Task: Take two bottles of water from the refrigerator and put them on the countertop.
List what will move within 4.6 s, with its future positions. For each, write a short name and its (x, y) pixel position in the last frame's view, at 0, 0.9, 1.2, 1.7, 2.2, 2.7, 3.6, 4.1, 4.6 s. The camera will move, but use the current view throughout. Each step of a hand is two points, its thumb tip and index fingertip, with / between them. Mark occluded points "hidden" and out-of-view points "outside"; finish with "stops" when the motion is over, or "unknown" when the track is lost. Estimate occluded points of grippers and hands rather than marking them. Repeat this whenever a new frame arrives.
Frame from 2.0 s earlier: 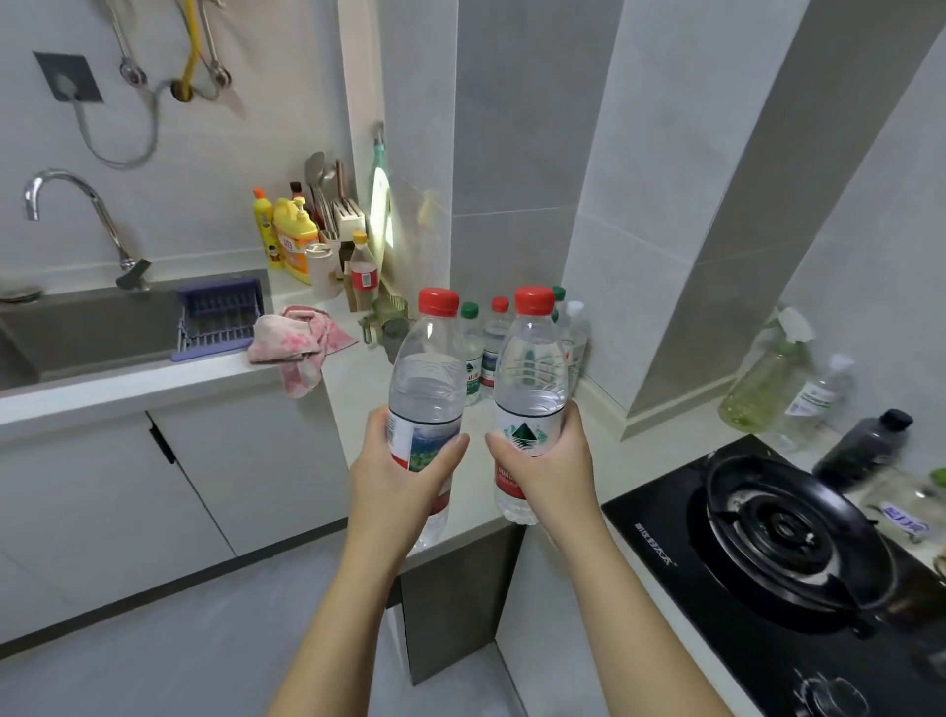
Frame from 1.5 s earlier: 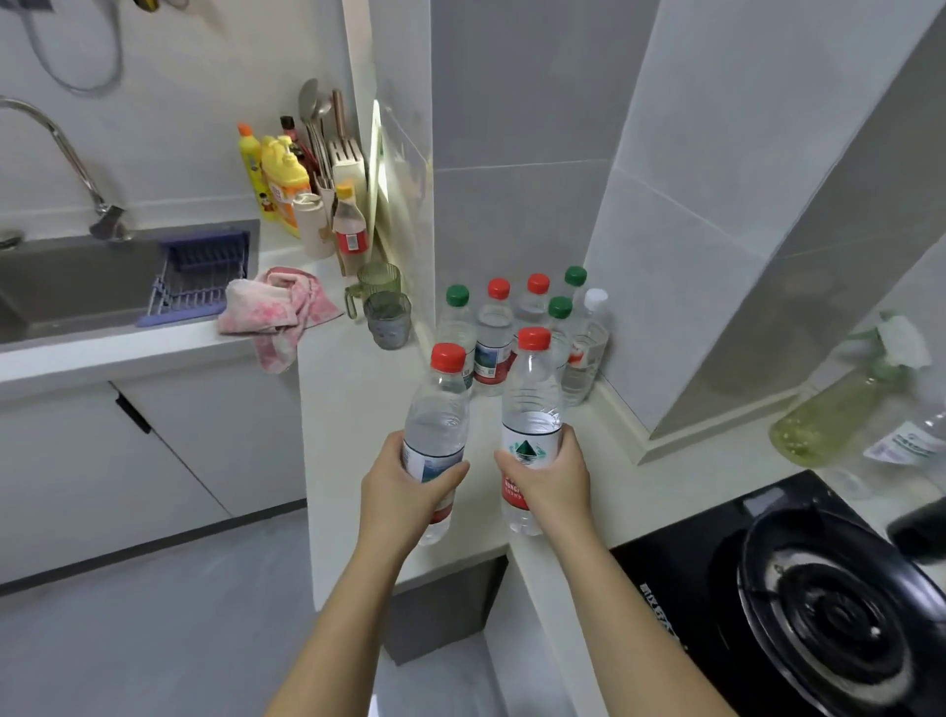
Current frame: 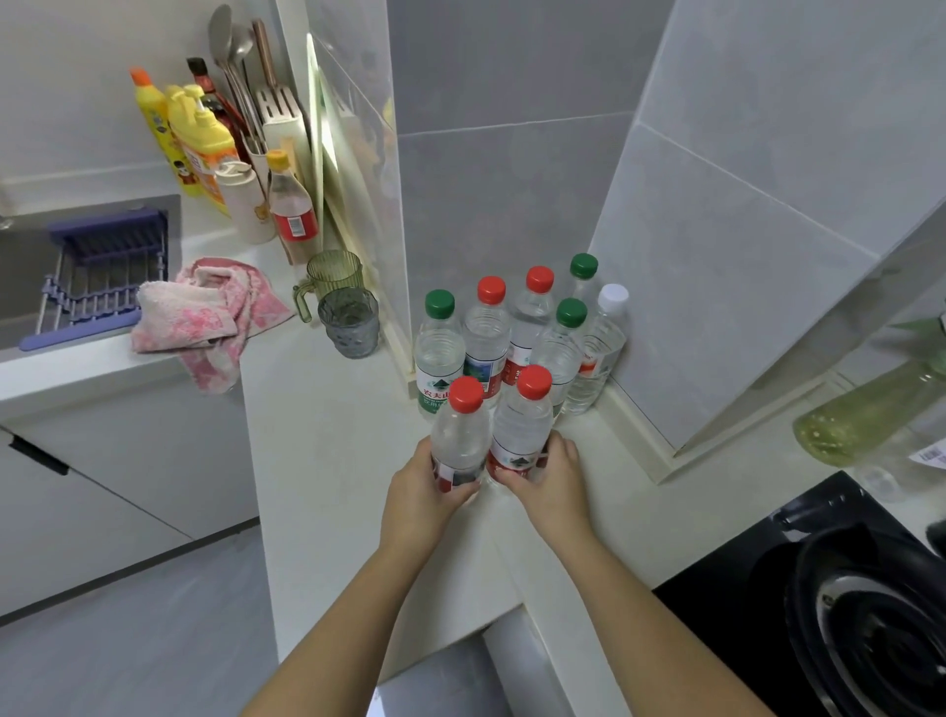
red-capped water bottle with a blue picture label: (460, 441) (461, 392) (463, 397) stops
red-capped water bottle with a red and white label: (522, 429) (512, 378) (511, 379) (519, 381) (527, 375) (524, 381) (523, 376) (515, 378) (515, 378)
left hand: (481, 483)/(451, 448) (484, 428)/(449, 407) (481, 436)/(446, 401) (479, 436)/(430, 367) (424, 380)/(426, 362) (427, 379)/(424, 362) (422, 365)/(416, 357) (419, 387)/(405, 373) (384, 461)/(358, 417)
right hand: (493, 470)/(527, 441) (493, 428)/(520, 416) (518, 432)/(529, 413) (555, 402)/(588, 399) (546, 392)/(585, 390) (563, 398)/(599, 395) (580, 373)/(612, 372) (562, 397)/(595, 382) (529, 476)/(552, 434)

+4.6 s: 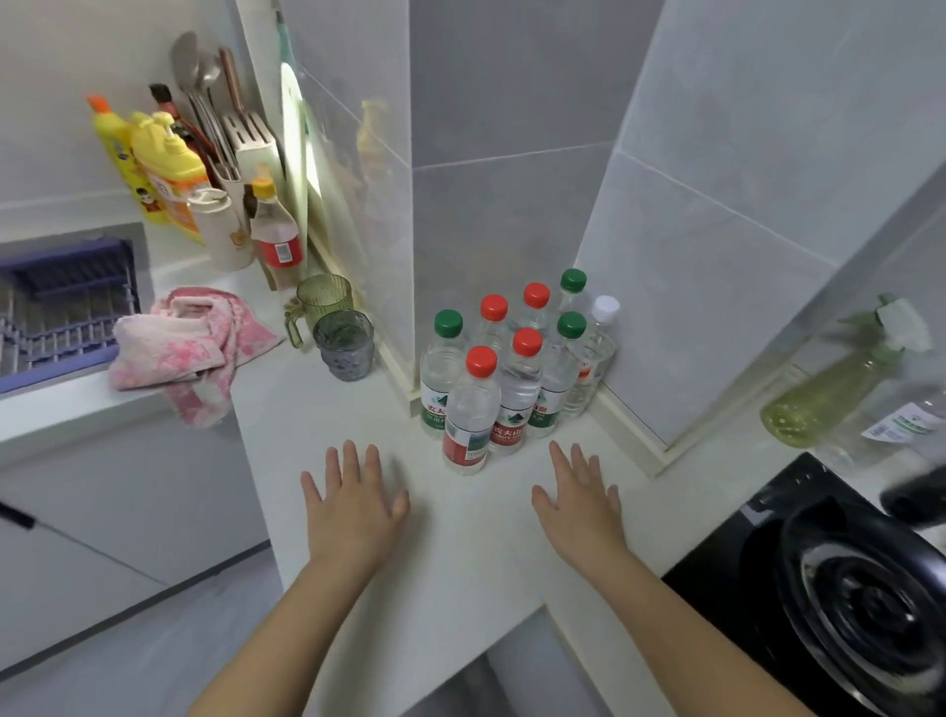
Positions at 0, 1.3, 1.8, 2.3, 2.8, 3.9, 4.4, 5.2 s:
left hand: (400, 481)/(368, 439) outside unknown
right hand: (540, 482)/(557, 441) outside unknown

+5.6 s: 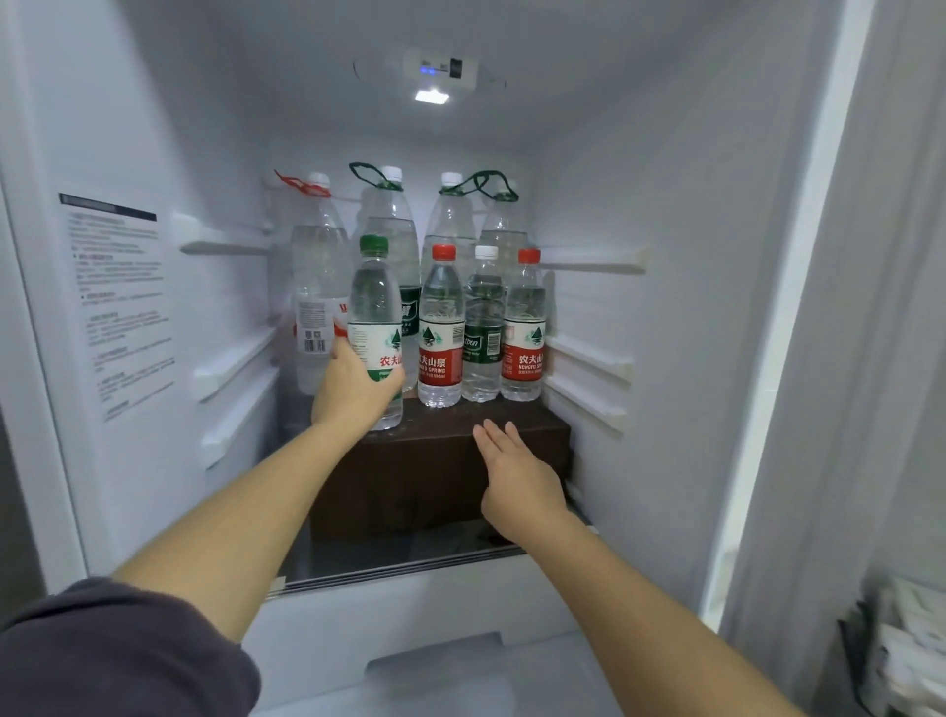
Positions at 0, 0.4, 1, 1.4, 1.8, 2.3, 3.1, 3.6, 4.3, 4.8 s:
green-capped water bottle with a green and white label: (375, 333) (359, 337) (361, 337) (361, 338) (361, 338) (362, 339) (378, 375) (382, 612) (370, 657) (377, 674)
red-capped water bottle with a red and white label: (442, 327) (442, 327) (445, 329) (449, 321) (477, 341) (472, 342) (501, 380) (503, 590) (496, 628) (520, 656)
left hand: (401, 368)/(354, 350) (389, 375)/(343, 349) (386, 379)/(342, 349) (387, 380)/(343, 350) (388, 380)/(346, 355) (393, 351)/(339, 325) (414, 408)/(380, 376) (429, 665)/(384, 628) (413, 685)/(361, 611) (422, 692)/(385, 643)
right hand: (496, 491)/(477, 417) (483, 454)/(475, 425) (423, 270)/(449, 259) (439, 239)/(448, 260) (460, 263)/(468, 265) (434, 358)/(472, 330) (453, 423)/(478, 393) (456, 665)/(491, 621) (448, 669)/(503, 586) (470, 678)/(508, 636)

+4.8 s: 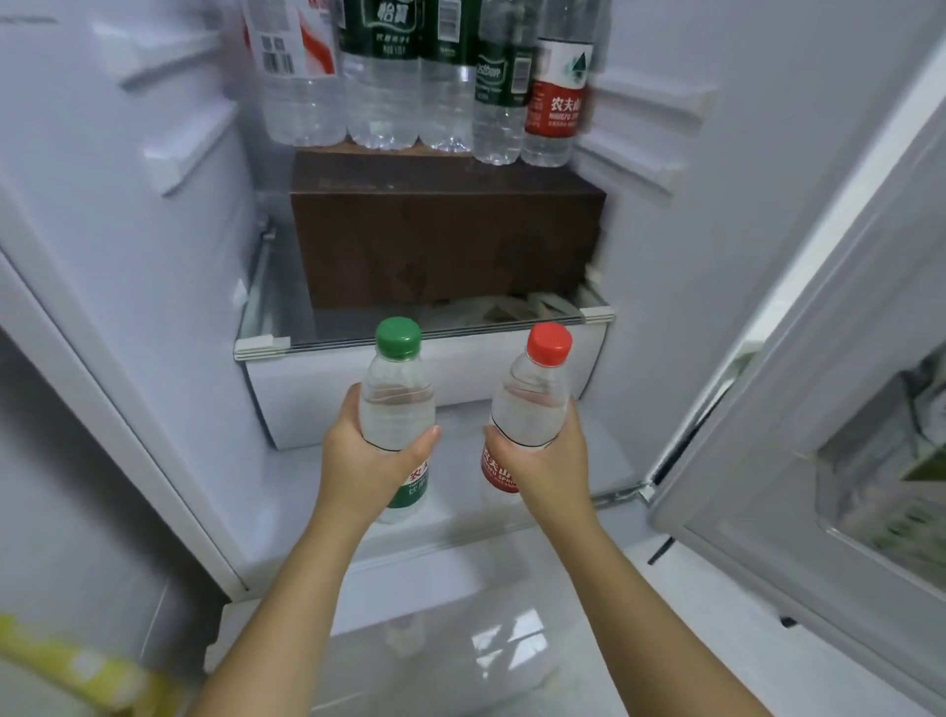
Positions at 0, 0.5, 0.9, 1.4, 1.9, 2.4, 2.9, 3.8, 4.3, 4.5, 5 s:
green-capped water bottle with a green and white label: (396, 418) (601, 624) outside hidden hidden hidden hidden hidden hidden hidden hidden
red-capped water bottle with a red and white label: (528, 414) (773, 621) outside hidden hidden hidden hidden hidden hidden hidden hidden
left hand: (440, 435)/(402, 396) (641, 615)/(578, 538) outside unknown
right hand: (484, 427)/(521, 396) (671, 615)/(719, 565) outside unknown

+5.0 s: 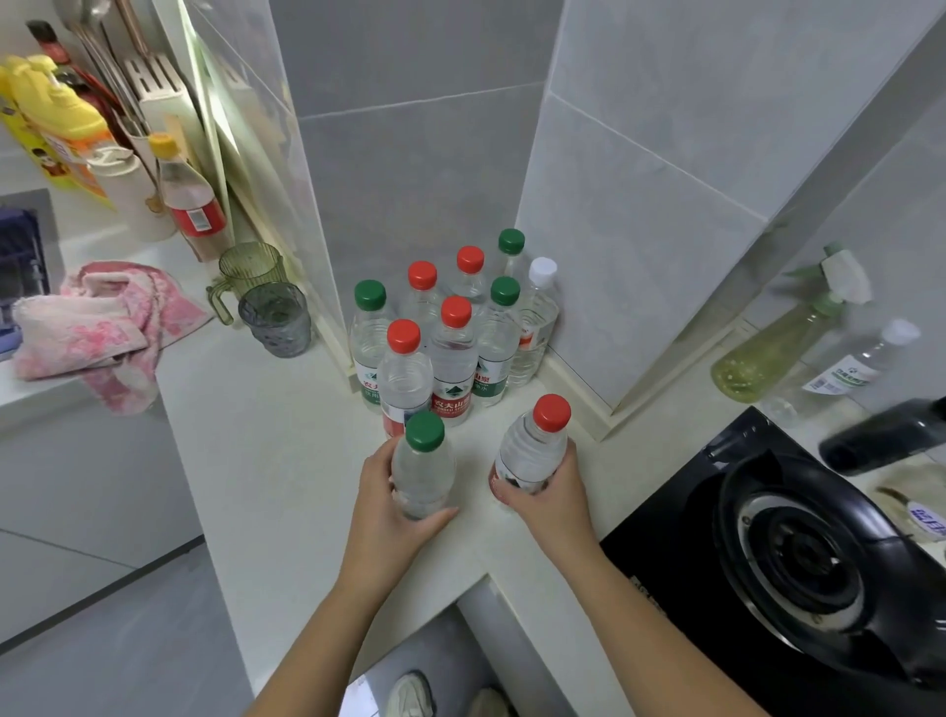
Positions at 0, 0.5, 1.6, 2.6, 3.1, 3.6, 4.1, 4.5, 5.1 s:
green-capped water bottle with a green and white label: (423, 469) (472, 433) (524, 385) (526, 383) (530, 380) (527, 374) (527, 374) (527, 374) hidden
red-capped water bottle with a red and white label: (531, 451) (545, 413) (572, 361) (572, 354) (578, 349) (569, 350) (569, 350) (569, 350) hidden
left hand: (455, 511)/(410, 443) (492, 469)/(461, 422) (521, 427)/(488, 426) (383, 456)/(347, 425) (404, 412)/(377, 368) (368, 473)/(325, 416) (396, 578)/(306, 510) outside unknown
right hand: (494, 482)/(529, 442) (508, 449)/(540, 425) (544, 416)/(564, 409) (525, 431)/(574, 394) (533, 433)/(576, 395) (515, 448)/(552, 404) (483, 532)/(505, 448) outside unknown

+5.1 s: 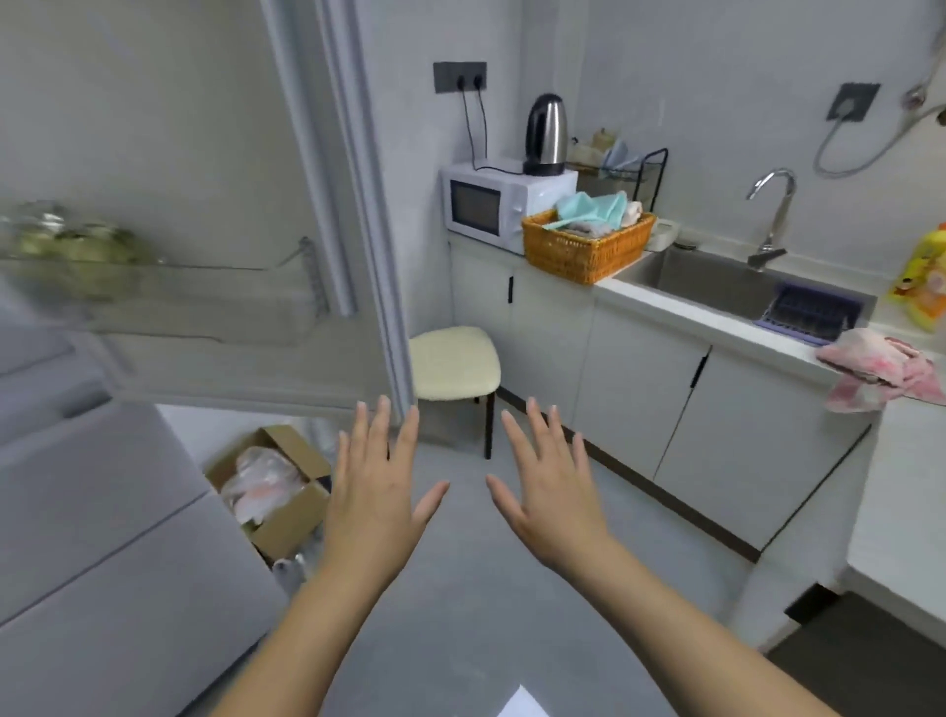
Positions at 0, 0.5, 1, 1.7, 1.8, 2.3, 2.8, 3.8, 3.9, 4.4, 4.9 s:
left hand: (444, 482)/(408, 415) (58, 513)/outside outside outside outside outside outside outside outside outside outside
right hand: (493, 473)/(507, 408) (137, 494)/(155, 431) outside outside outside outside outside outside outside outside outside

